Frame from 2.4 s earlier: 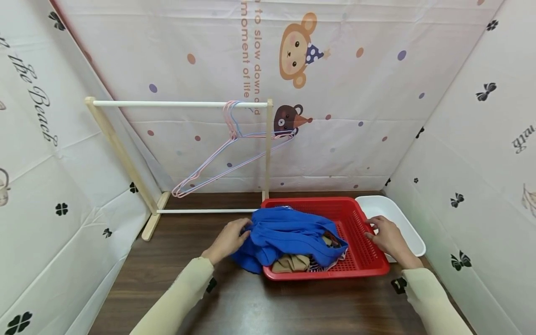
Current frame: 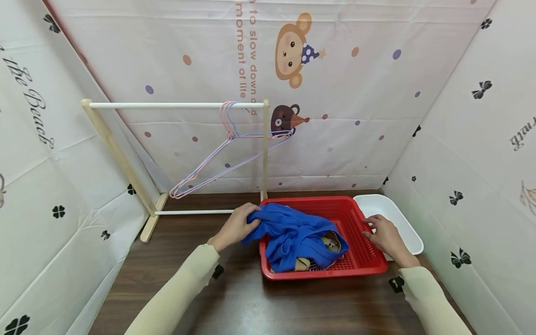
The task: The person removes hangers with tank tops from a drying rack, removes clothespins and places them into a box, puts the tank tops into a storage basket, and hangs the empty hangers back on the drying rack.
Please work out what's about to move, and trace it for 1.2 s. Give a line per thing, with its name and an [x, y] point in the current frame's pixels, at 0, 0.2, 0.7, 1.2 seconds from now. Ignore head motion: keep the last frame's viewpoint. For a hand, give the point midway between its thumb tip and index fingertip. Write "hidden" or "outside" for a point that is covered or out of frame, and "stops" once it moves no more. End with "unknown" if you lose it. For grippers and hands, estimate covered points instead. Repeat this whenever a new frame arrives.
left hand: [263, 218] [273, 211] [286, 224] [282, 228]

